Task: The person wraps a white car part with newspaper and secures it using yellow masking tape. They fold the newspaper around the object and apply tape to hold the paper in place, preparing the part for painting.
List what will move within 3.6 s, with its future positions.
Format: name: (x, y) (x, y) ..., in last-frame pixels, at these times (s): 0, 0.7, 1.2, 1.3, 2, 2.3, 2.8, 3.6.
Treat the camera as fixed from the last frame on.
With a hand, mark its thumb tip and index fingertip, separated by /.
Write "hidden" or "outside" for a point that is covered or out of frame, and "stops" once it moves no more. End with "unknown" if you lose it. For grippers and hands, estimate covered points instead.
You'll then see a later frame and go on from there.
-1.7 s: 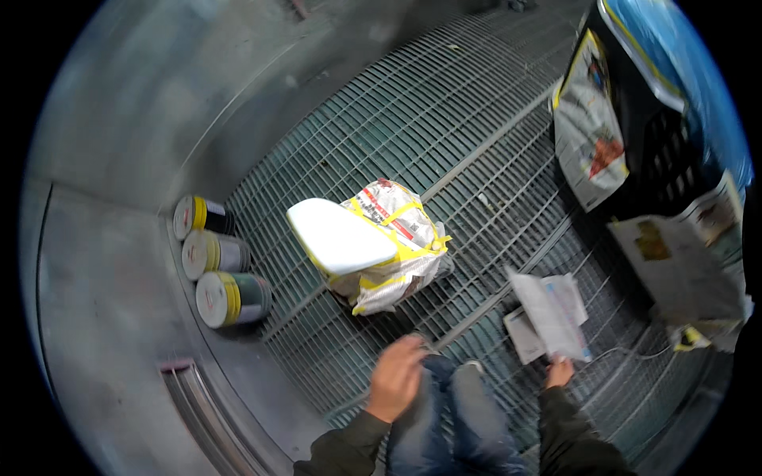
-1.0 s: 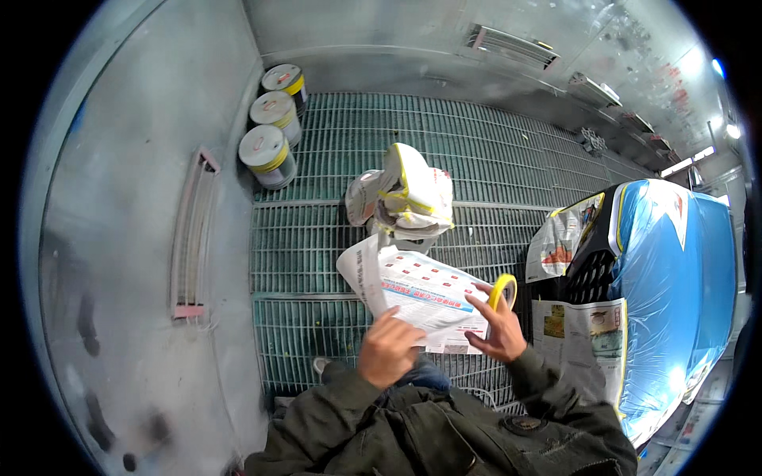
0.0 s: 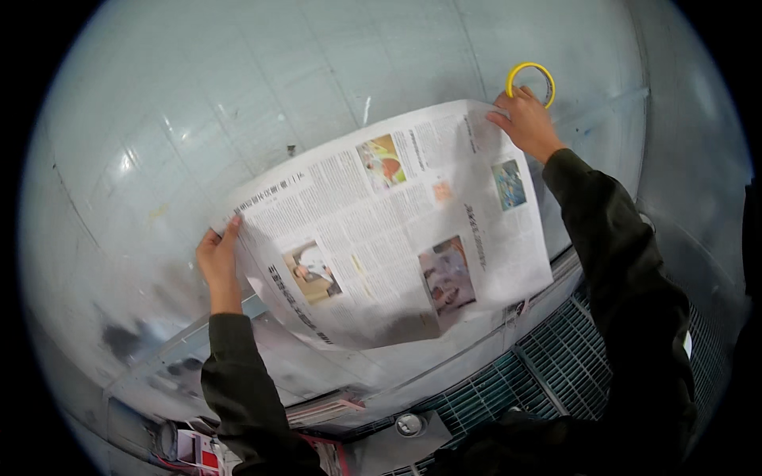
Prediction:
newspaper sheet with color photos: (393, 228) (375, 241) (383, 244) (380, 245) (372, 244) (366, 247) (379, 234) (406, 200)
yellow masking tape roll: (531, 87) (349, 197) (334, 207) (330, 209) (379, 143) (378, 144) (483, 104) hidden
left hand: (236, 223)/(234, 228) (232, 243)/(233, 262) (296, 203)/(297, 209) (299, 200)/(302, 202) (207, 225)/(210, 229) (202, 227)/(198, 231) (324, 222)/(278, 205) (487, 155)/(486, 113)
right hand: (492, 116)/(499, 110) (349, 170)/(329, 150) (336, 186)/(312, 175) (329, 190)/(308, 180) (390, 101)/(386, 114) (388, 100)/(386, 116) (493, 67)/(483, 78) (491, 90)/(496, 91)

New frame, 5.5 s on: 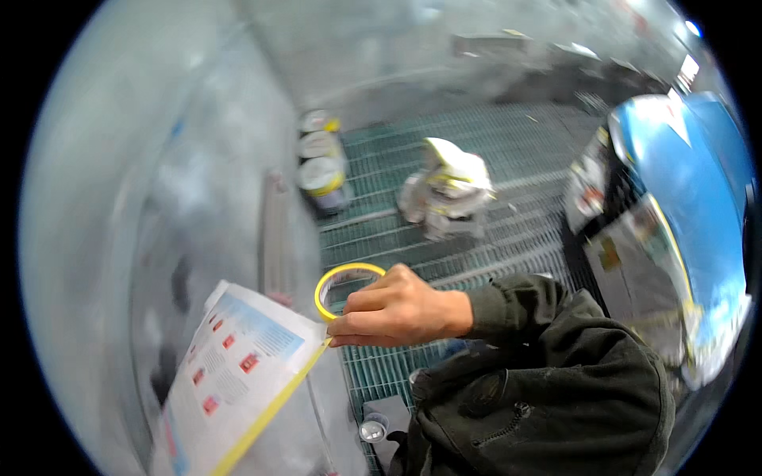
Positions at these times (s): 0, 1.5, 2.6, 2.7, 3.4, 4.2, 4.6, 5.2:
newspaper sheet with color photos: (232, 381) (526, 89) (514, 85) (511, 87) (488, 113) (475, 138) (470, 141) (466, 159)
yellow masking tape roll: (352, 294) (549, 87) (486, 58) (483, 59) (455, 90) (439, 116) (433, 116) (425, 130)
left hand: outside (496, 90)/(497, 87) (538, 112)/(529, 110) (536, 114)/(529, 113) (516, 138)/(510, 135) (504, 152)/(503, 154) (502, 173)/(503, 175) (480, 189)/(482, 193)
right hand: (340, 345)/(344, 327) (555, 97)/(547, 92) (503, 64)/(499, 64) (500, 65)/(496, 64) (471, 94)/(467, 95) (451, 122)/(449, 121) (447, 122)/(443, 121) (436, 137)/(433, 135)

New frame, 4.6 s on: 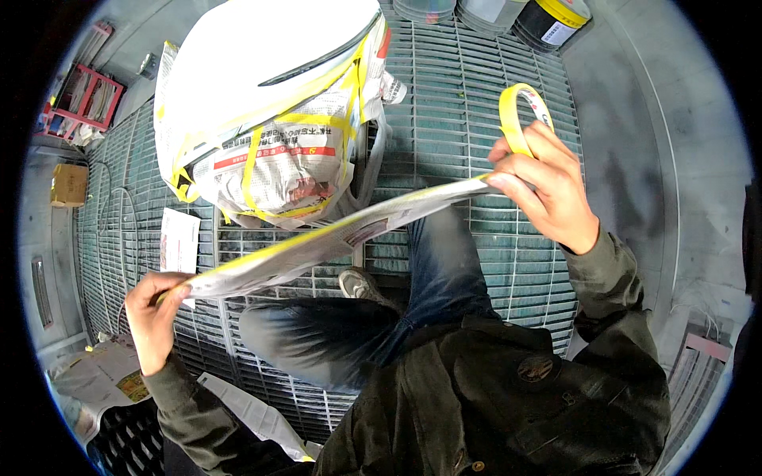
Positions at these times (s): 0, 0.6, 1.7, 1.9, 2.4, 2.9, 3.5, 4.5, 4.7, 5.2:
newspaper sheet with color photos: (339, 242) (305, 209) (300, 193) (299, 191) (299, 193) (299, 195) (298, 195) (304, 198) (299, 197) (297, 202)
yellow masking tape roll: (526, 120) (470, 86) (454, 58) (452, 61) (451, 61) (450, 66) (451, 67) (448, 74) stops
left hand: (182, 286)/(178, 284) (192, 201)/(186, 202) (187, 153)/(167, 151) (184, 154)/(158, 155) (187, 149)/(153, 142) (226, 166)/(197, 144) (220, 166)/(190, 151) (177, 155)/(184, 160) (176, 164)/(170, 162) (238, 167)/(219, 142)
right hand: (492, 183)/(501, 171) (442, 127)/(456, 125) (432, 93)/(442, 90) (431, 94)/(441, 92) (429, 95)/(439, 95) (430, 98)/(445, 99) (430, 99)/(445, 97) (428, 103)/(440, 102) (428, 103)/(441, 102) (427, 110)/(443, 110)

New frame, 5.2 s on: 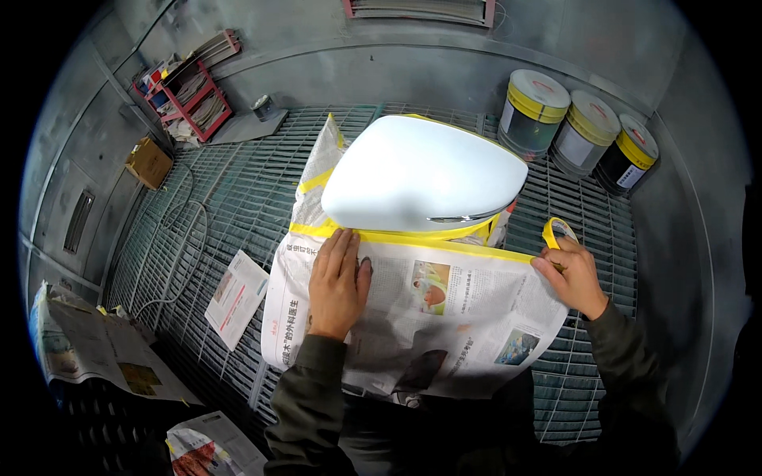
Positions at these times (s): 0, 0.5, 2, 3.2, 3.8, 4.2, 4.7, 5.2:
newspaper sheet with color photos: (412, 317) (411, 314) (463, 292) (487, 285) (491, 279) (484, 276) (491, 274) (494, 270)
yellow masking tape roll: (560, 237) (561, 232) (539, 193) (524, 171) (537, 179) (508, 165) (507, 158) (530, 182)
left hand: (364, 265)/(356, 236) (387, 273)/(387, 242) (412, 268)/(413, 246) (491, 212)/(505, 157) (487, 197)/(505, 152) (482, 191)/(494, 158) (488, 194)/(500, 164) (487, 193)/(501, 162)
right hand: (536, 265)/(546, 265) (530, 261)/(541, 260) (499, 218)/(511, 213) (487, 207)/(504, 199) (492, 202)/(512, 185) (482, 196)/(486, 185) (486, 197)/(492, 192) (507, 189)/(502, 185)

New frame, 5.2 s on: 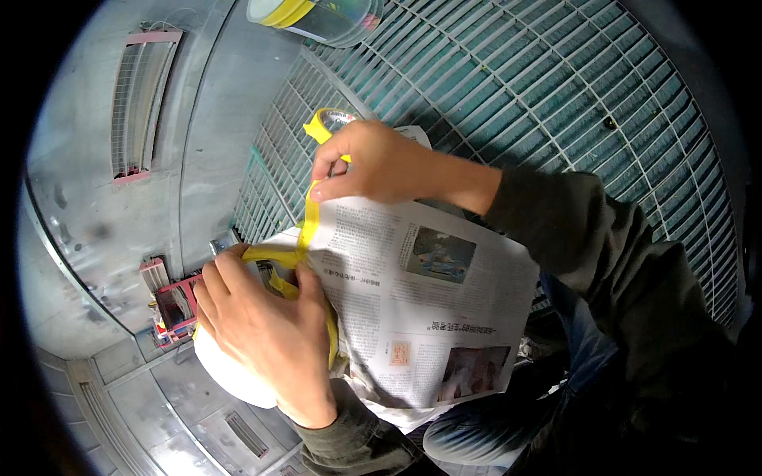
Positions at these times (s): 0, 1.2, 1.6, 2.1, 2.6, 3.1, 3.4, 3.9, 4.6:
newspaper sheet with color photos: (402, 321) (398, 323) (400, 331) (400, 329) (397, 326) (398, 329) (405, 323) (402, 379) (378, 388)
yellow masking tape roll: (336, 132) (337, 137) (310, 155) (341, 145) (321, 171) (391, 157) (505, 194) (383, 242) (347, 403)
left hand: (295, 274)/(245, 261) (297, 277)/(244, 258) (297, 277)/(246, 255) (296, 280)/(244, 256) (299, 278)/(247, 258) (316, 298)/(252, 274) (395, 384)/(367, 364) (390, 354)/(369, 335) (344, 376)/(334, 374)
right hand: (317, 202)/(319, 188) (320, 250)/(289, 203) (308, 255)/(289, 224) (324, 258)/(313, 217) (319, 259)/(313, 229) (369, 236)/(358, 200) (466, 236)/(458, 204) (387, 299)/(368, 290) (378, 382)/(349, 385)

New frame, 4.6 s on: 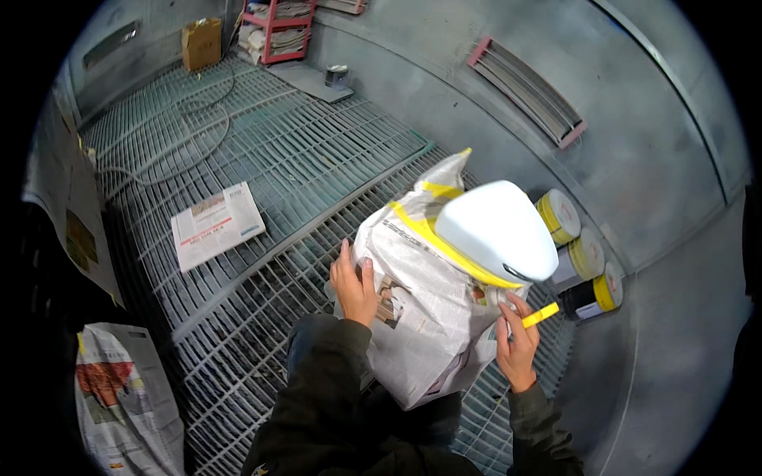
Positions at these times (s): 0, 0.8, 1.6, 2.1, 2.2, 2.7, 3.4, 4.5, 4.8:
newspaper sheet with color photos: (429, 312) (408, 299) (394, 303) (403, 307) (408, 310) (399, 311) (405, 316) (400, 309) (394, 305)
yellow masking tape roll: (539, 315) (488, 275) (406, 186) (393, 166) (386, 163) (364, 225) hidden hidden hidden
left hand: (368, 262)/(352, 245) (386, 256)/(381, 263) (386, 257)/(383, 245) (386, 254)/(383, 252) (391, 254)/(388, 254) (379, 256)/(387, 251) (383, 251)/(387, 252) (383, 259)/(383, 249) (390, 260)/(384, 235)
right hand: (501, 321)/(502, 305) (457, 293)/(454, 284) (395, 238)/(393, 227) (382, 216)/(388, 206) (382, 198)/(379, 185) (374, 227)/(355, 211) (381, 216)/(383, 206) (394, 208)/(393, 202) (382, 211)/(381, 206)

